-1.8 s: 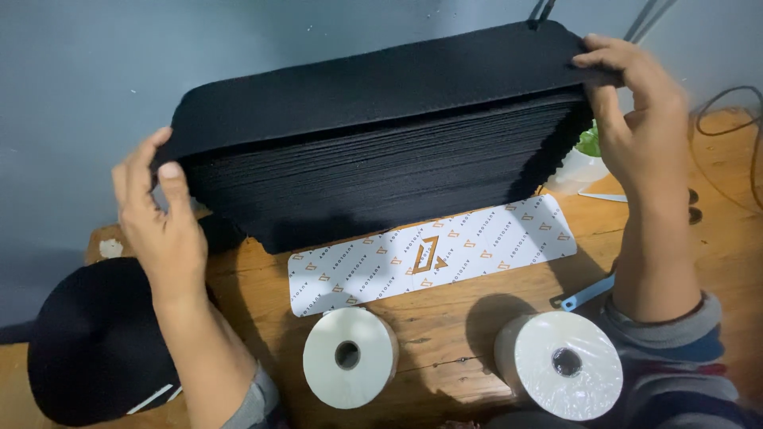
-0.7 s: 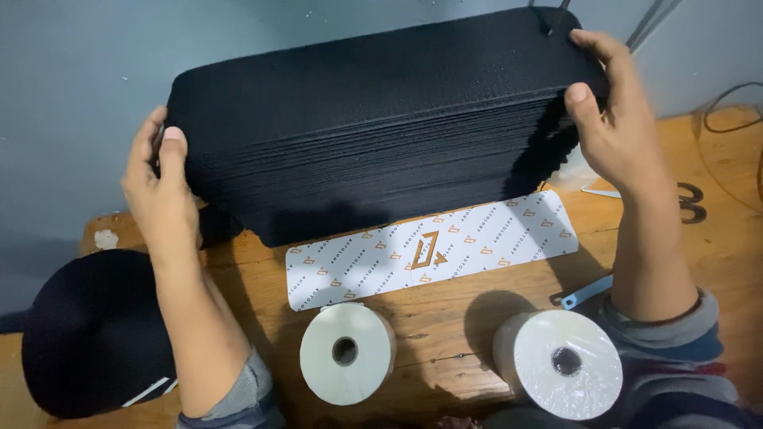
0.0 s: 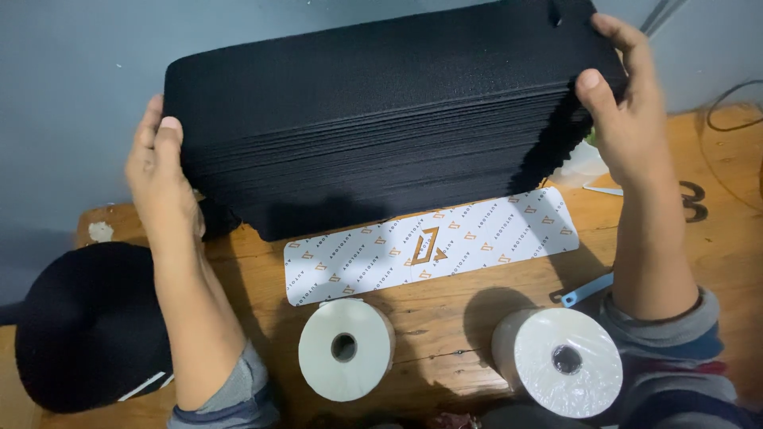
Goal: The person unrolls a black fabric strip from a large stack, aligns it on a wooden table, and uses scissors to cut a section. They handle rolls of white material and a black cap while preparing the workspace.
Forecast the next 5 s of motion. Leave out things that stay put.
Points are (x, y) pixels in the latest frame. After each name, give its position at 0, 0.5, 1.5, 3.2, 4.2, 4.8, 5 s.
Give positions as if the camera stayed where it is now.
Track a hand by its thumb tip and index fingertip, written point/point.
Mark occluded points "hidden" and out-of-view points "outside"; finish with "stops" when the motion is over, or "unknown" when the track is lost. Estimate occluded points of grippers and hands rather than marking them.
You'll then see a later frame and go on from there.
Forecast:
white film roll: (346, 349) (346, 349) (346, 349) (247, 310) (190, 47) (192, 63) (192, 63)
left hand: (169, 124)/(157, 98) (164, 125)/(136, 88) (171, 124)/(160, 94) (284, 371)/(166, 318) (220, 50)/outside (368, 274)/(373, 253) (360, 266)/(370, 254)
right hand: (587, 75)/(599, 23) (577, 77)/(597, 21) (594, 72)/(594, 22) (483, 257)/(471, 252) (474, 268)/(458, 250) (519, 279)/(497, 266) (600, 393)/(549, 359)

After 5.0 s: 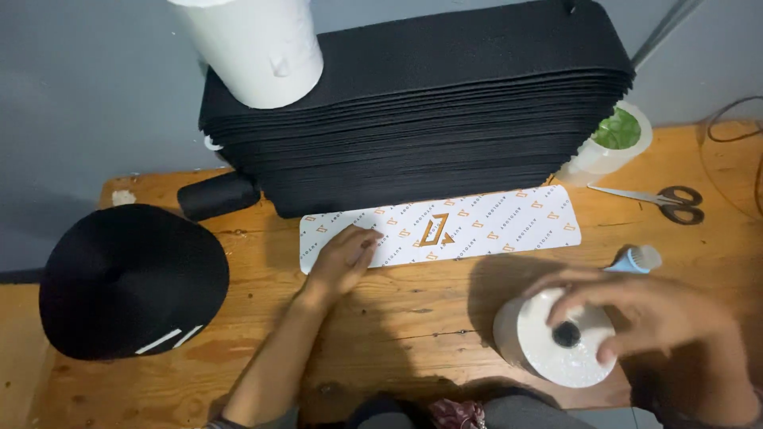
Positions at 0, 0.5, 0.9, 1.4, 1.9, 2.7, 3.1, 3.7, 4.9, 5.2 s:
white film roll: (558, 334) (558, 334) (546, 300) (649, 104) (580, 2) (573, 5) (554, 37) stops
small black fabric roll: (218, 197) (218, 197) (218, 197) (218, 197) (218, 197) (218, 197) (218, 197) (228, 200) (343, 251) (414, 263)
left hand: (372, 247)/(382, 237) (373, 248)/(383, 243) (374, 248)/(384, 244) (372, 249)/(383, 249) (375, 252)/(383, 249) (375, 251)/(385, 249) (317, 232)/(330, 223) (245, 218)/(221, 179) (358, 253)/(335, 217) (416, 261)/(406, 226)
right hand: (596, 358)/(549, 333) (562, 397)/(524, 329) (534, 342)/(540, 280) (617, 207)/(728, 80) (558, 1)/outside outside (479, 253)/(471, 238) (429, 284)/(426, 278) (433, 280)/(423, 266) (440, 290)/(435, 239)

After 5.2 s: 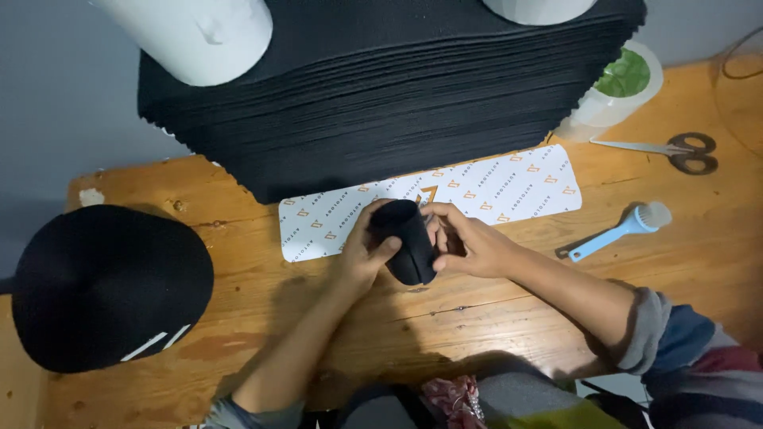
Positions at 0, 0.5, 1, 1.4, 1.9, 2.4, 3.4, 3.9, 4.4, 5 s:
black strip with white logo-printed backing: (430, 200) (430, 200) (430, 200) (430, 200) (415, 234) (435, 225) (430, 227) (425, 225) (429, 196) (401, 218)
small black fabric roll: (403, 241) (401, 249) (397, 247) (385, 247) (348, 239) (347, 234) (387, 256) (390, 253) (422, 237) (479, 210)
left hand: (404, 239)/(391, 201) (401, 260)/(385, 207) (365, 235)/(373, 218) (390, 251)/(366, 220) (354, 235)/(321, 206) (345, 237)/(322, 196) (404, 271)/(391, 226) (402, 268)/(390, 227) (439, 255)/(422, 208) (488, 224)/(475, 189)
right hand: (432, 267)/(424, 212) (429, 274)/(420, 211) (448, 256)/(433, 201) (453, 221)/(433, 191) (429, 258)/(419, 231) (459, 233)/(459, 205) (455, 229)/(446, 221) (542, 183)/(553, 166) (548, 176)/(542, 167) (497, 241)/(517, 191)

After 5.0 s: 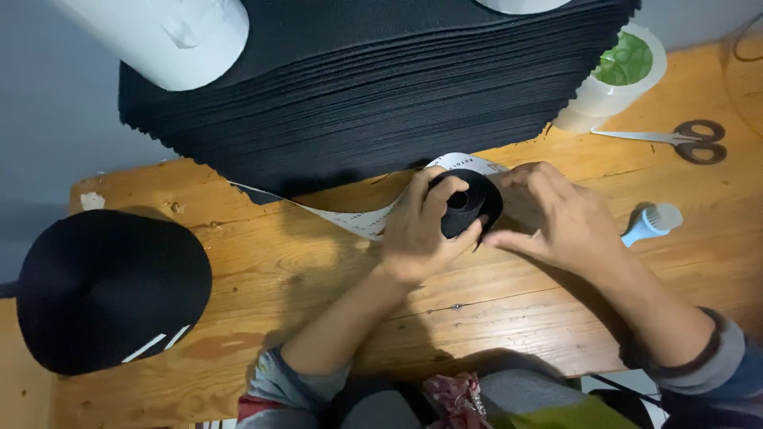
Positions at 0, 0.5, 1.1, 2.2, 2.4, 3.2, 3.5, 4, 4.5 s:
black strip with white logo-printed backing: (391, 214) (392, 202) (406, 178) (412, 178) (407, 185) (402, 184) (400, 182) (404, 178) (394, 157)
small black fabric roll: (467, 205) (449, 201) (434, 210) (429, 216) (423, 238) (404, 249) (402, 247) (402, 253) (348, 249)
left hand: (478, 219)/(463, 184) (457, 224)/(454, 210) (427, 226)/(438, 206) (429, 236)/(451, 206) (428, 242)/(442, 207) (405, 238)/(390, 227) (399, 237)/(377, 202) (392, 256)/(376, 231) (344, 247)/(329, 230)
right hand: (488, 235)/(508, 184) (530, 175)/(536, 166) (535, 170)/(538, 165) (528, 182)/(524, 172) (526, 183)/(526, 174) (534, 166)/(531, 158) (543, 161)/(535, 152) (548, 160)/(539, 150) (549, 158)/(546, 151)

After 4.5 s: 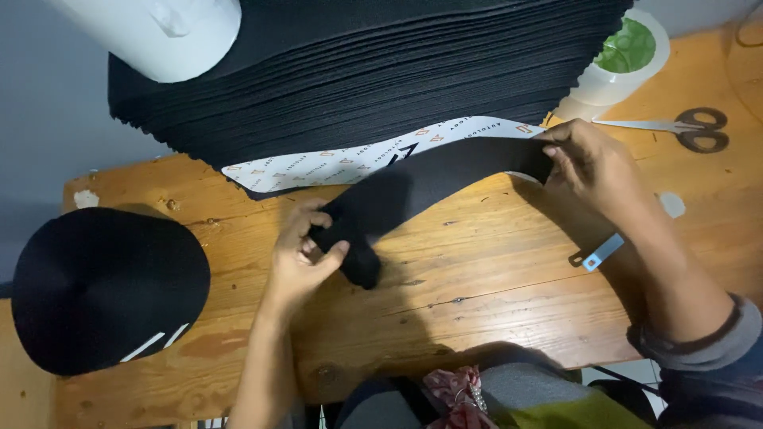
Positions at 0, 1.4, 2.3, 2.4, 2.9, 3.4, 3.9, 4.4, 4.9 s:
black strip with white logo-printed backing: (393, 151) (389, 146) (397, 210) (401, 221) (410, 206) (396, 193) (387, 257) (388, 260) (376, 269)
small black fabric roll: (348, 245) (287, 219) (311, 269) (327, 280) (450, 304) (386, 271) (406, 190) (429, 211) (398, 190)
left hand: (344, 243)/(329, 227) (298, 210)/(276, 190) (337, 241)/(330, 236) (365, 250)/(354, 247) (498, 256)/(440, 244) (375, 197)/(366, 218) (404, 98)/(392, 124) (437, 137)/(432, 151) (394, 137)/(386, 144)
right hand: (551, 151)/(547, 143) (548, 154)/(542, 143) (535, 174)/(524, 166) (529, 178)/(520, 173) (514, 202)/(522, 191) (507, 210)/(496, 194) (508, 207)/(498, 198) (505, 208)/(492, 205) (499, 244)/(498, 222)

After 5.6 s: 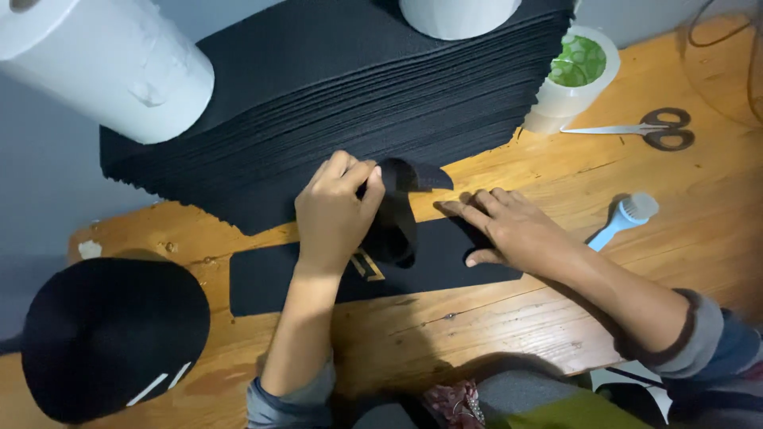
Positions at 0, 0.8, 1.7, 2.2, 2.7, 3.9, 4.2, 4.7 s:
black strip with white logo-printed backing: (372, 262) (390, 248) (372, 280) (389, 298) (367, 318) (409, 235) (399, 198) (406, 196)
small black fabric roll: (391, 214) (339, 196) (402, 232) (399, 239) (412, 241) (333, 227) (302, 224) (285, 231)
left hand: (376, 170)/(374, 170) (293, 133)/(298, 135) (400, 162)/(397, 178) (403, 173)/(394, 182) (413, 174)/(405, 183) (355, 226)/(354, 203) (307, 233)/(318, 208) (290, 231)/(292, 215)
right hand: (468, 263)/(447, 204) (463, 240)/(449, 228) (474, 224)/(480, 206) (492, 211)/(482, 186) (466, 242)/(451, 221) (532, 146)/(551, 148) (544, 142)/(552, 139) (553, 142)/(563, 133)

